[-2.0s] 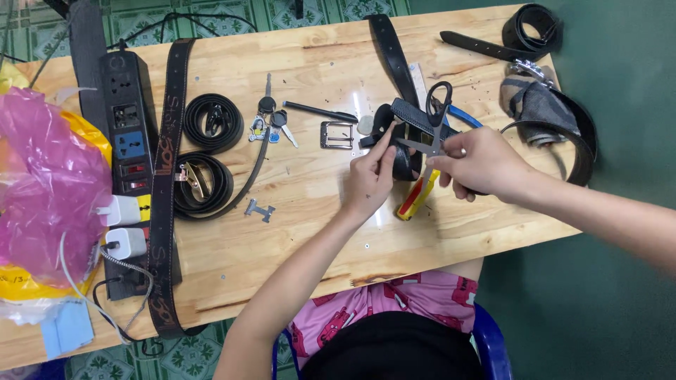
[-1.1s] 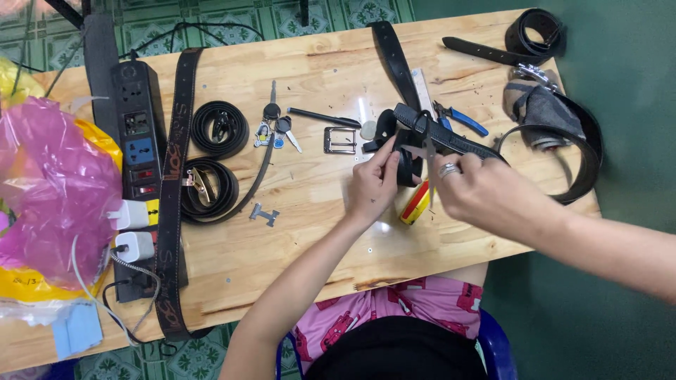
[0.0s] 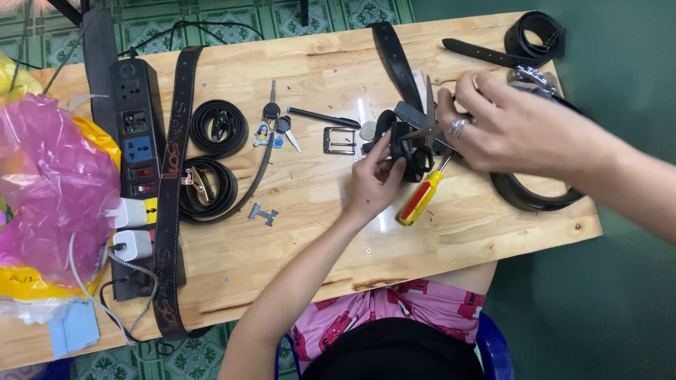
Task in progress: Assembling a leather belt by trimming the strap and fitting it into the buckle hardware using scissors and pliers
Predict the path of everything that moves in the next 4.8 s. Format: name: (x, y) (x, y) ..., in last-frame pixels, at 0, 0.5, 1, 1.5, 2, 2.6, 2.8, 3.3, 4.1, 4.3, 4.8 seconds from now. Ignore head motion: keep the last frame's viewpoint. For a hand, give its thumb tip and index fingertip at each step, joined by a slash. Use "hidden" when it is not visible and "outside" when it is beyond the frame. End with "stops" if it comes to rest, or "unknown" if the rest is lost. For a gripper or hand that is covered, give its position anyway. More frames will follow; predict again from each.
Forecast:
black-handled scissors: (429, 133) (439, 126) (422, 160) (436, 167) (432, 175) (505, 121) (472, 109) (464, 88) stops
smooth black leather belt strap: (407, 87) (408, 84) (411, 83) (412, 80) (410, 84) (412, 86) (415, 86) (417, 81) (423, 80) (422, 78) (426, 82)
left hand: (401, 159)/(390, 130) (403, 165)/(393, 131) (390, 155)/(382, 130) (394, 154)/(390, 129) (397, 156)/(399, 141) (390, 143)/(391, 139) (392, 143)/(394, 137) (400, 146)/(399, 141) (398, 138)/(405, 147) (399, 141)/(406, 149) (400, 151)/(403, 137)
right hand: (466, 111)/(440, 96) (487, 94)/(477, 88) (441, 171)/(442, 140) (460, 188)/(446, 152) (464, 202)/(440, 181) (516, 155)/(516, 133) (484, 119)/(492, 100) (463, 105)/(459, 104) (408, 149)/(414, 150) (409, 152)/(414, 152) (414, 151)/(417, 147)

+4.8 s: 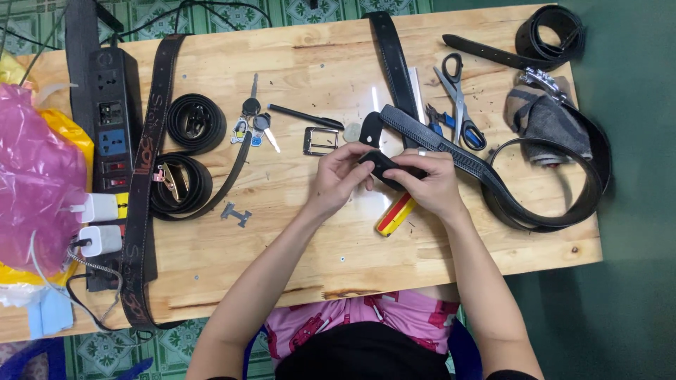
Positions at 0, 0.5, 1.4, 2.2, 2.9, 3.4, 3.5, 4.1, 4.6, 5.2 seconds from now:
smooth black leather belt strap: (402, 95) (409, 101) (393, 103) (394, 99) (388, 102) (401, 97) (402, 95) stops
left hand: (372, 167)/(377, 151) (416, 222)/(421, 219) (394, 204)/(406, 195) (383, 179)/(388, 171) (381, 182)/(382, 170) (377, 172)/(379, 157) (376, 171)/(378, 156) (377, 166)/(375, 153) (368, 167)/(368, 155) (360, 165)/(362, 155)
right hand: (384, 169)/(388, 165) (454, 145)/(425, 159) (421, 138)/(411, 168) (385, 182)/(387, 178) (384, 176)/(385, 177) (385, 170)/(385, 171) (385, 169)/(385, 170) (387, 163)/(389, 163) (377, 171)/(380, 172) (374, 176)/(377, 178)

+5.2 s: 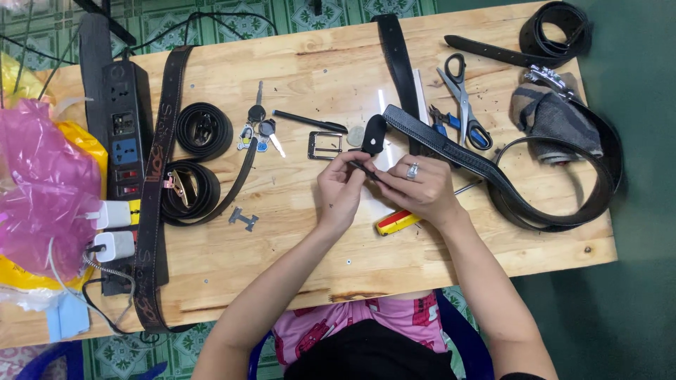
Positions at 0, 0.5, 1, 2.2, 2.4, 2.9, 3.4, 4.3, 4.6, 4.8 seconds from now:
smooth black leather belt strap: (406, 93) (411, 100) (411, 101) (408, 107) (407, 107) (404, 104) (403, 101) (388, 105) stops
black ratchet belt with ridged track: (493, 174) (504, 182) (569, 141) (524, 176) stops
left hand: (363, 167)/(364, 156) (347, 153)/(342, 141) (341, 141)/(334, 127) (354, 149)/(348, 134) (354, 150)/(348, 134) (365, 157)/(361, 139) (378, 167)/(379, 162) (377, 173)/(387, 169) (378, 160)/(381, 159) (377, 161)/(376, 160)
right hand: (376, 177)/(379, 178) (436, 152)/(436, 131) (561, 139)/(572, 125) (460, 153)/(464, 151) (463, 155)/(466, 155) (414, 146)/(417, 145) (385, 154)/(388, 156) (398, 149)/(398, 151) (407, 149)/(412, 148) (395, 163)/(405, 161)

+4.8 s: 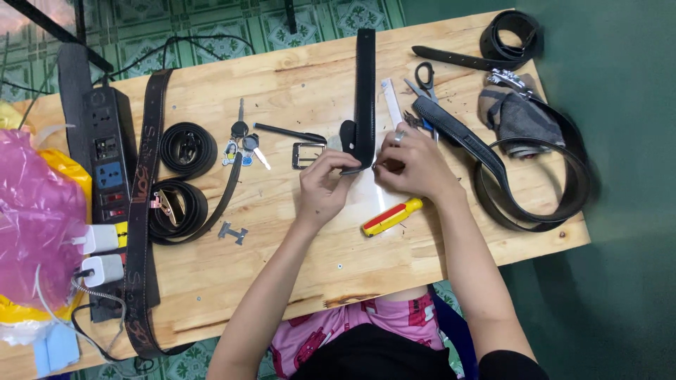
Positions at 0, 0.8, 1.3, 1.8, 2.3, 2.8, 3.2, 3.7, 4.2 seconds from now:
black-handled scissors: (427, 91) (427, 91) (427, 91) (438, 101) (441, 95) (405, 147) (402, 134) (428, 106) (405, 120)
smooth black leather belt strap: (364, 111) (370, 118) (374, 119) (368, 114) (356, 111) (342, 110) stops
black ratchet belt with ridged track: (494, 164) (498, 172) (509, 164) (503, 151) stops
left hand: (358, 166)/(357, 165) (376, 196)/(378, 186) (380, 195)/(371, 170) (372, 182)/(352, 142) (358, 167)/(355, 153) (340, 157)/(335, 137) (338, 154)/(333, 135) stops
right hand: (376, 167)/(385, 164) (445, 133)/(456, 103) (461, 116)/(458, 112) (443, 110)/(449, 97) (446, 111)/(444, 106) (408, 154)/(408, 146) (406, 137)/(407, 133) (431, 112)/(435, 110) (404, 130)/(408, 125)

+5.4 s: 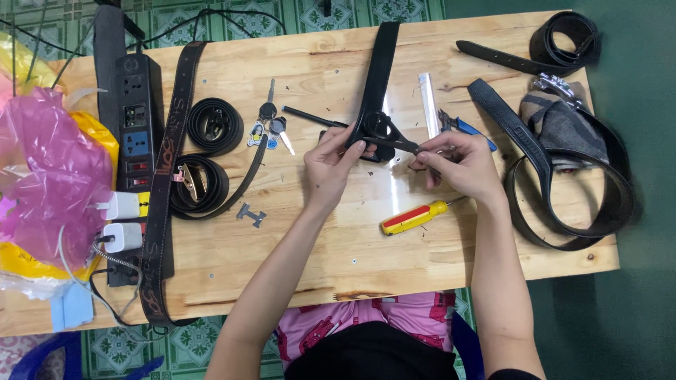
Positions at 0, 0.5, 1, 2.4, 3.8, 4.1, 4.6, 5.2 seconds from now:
black-handled scissors: (414, 148) (412, 147) (413, 148) (375, 155) (398, 155) (424, 183) (443, 193) (426, 189)
smooth black leather belt strap: (373, 95) (374, 95) (375, 95) (357, 96) (360, 100) (380, 112) (395, 110) (394, 114)
left hand: (364, 143)/(357, 120) (363, 143)/(356, 120) (363, 141)/(358, 121) (350, 141)/(347, 127) (353, 144)/(357, 130) (381, 167)/(384, 156) (397, 183)/(398, 171) (396, 187)/(397, 173)
right hand: (419, 158)/(417, 149) (418, 156)/(415, 148) (418, 158)/(417, 151) (389, 166)/(392, 166) (402, 170)/(405, 166) (441, 199)/(439, 194) (462, 199)/(473, 202) (443, 203)/(452, 203)

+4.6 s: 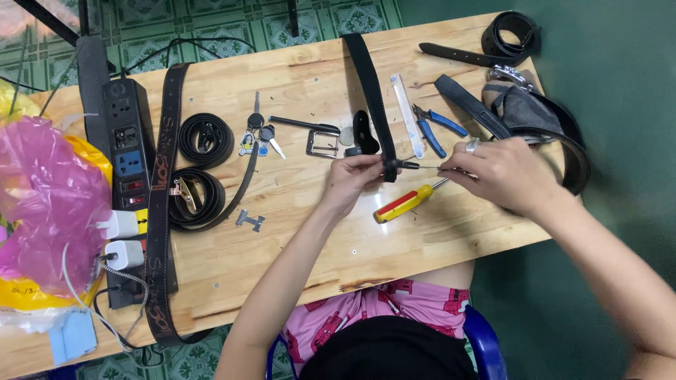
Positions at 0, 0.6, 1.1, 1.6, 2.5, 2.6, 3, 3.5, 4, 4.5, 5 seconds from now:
black-handled scissors: (428, 167) (413, 166) (431, 167) (423, 159) (416, 164) (420, 160) (419, 157) (418, 170) (408, 155) (423, 159) (416, 159)
left hand: (385, 168)/(384, 159) (384, 173)/(383, 161) (382, 168)/(384, 158) (370, 159)/(380, 152) (382, 171)/(380, 158) (382, 171)/(380, 159) (376, 163)/(375, 156) (382, 167)/(378, 154) (376, 162)/(376, 152) (380, 166)/(379, 154) (375, 163)/(374, 151)
right hand: (445, 169)/(455, 170) (430, 175)/(437, 175) (447, 178)/(432, 159) (459, 174)/(435, 159) (427, 157)/(426, 138) (433, 145)/(440, 128) (456, 156)/(459, 146) (442, 189)/(439, 185) (453, 175)/(428, 159) (445, 146)/(456, 143) (451, 172)/(453, 150)

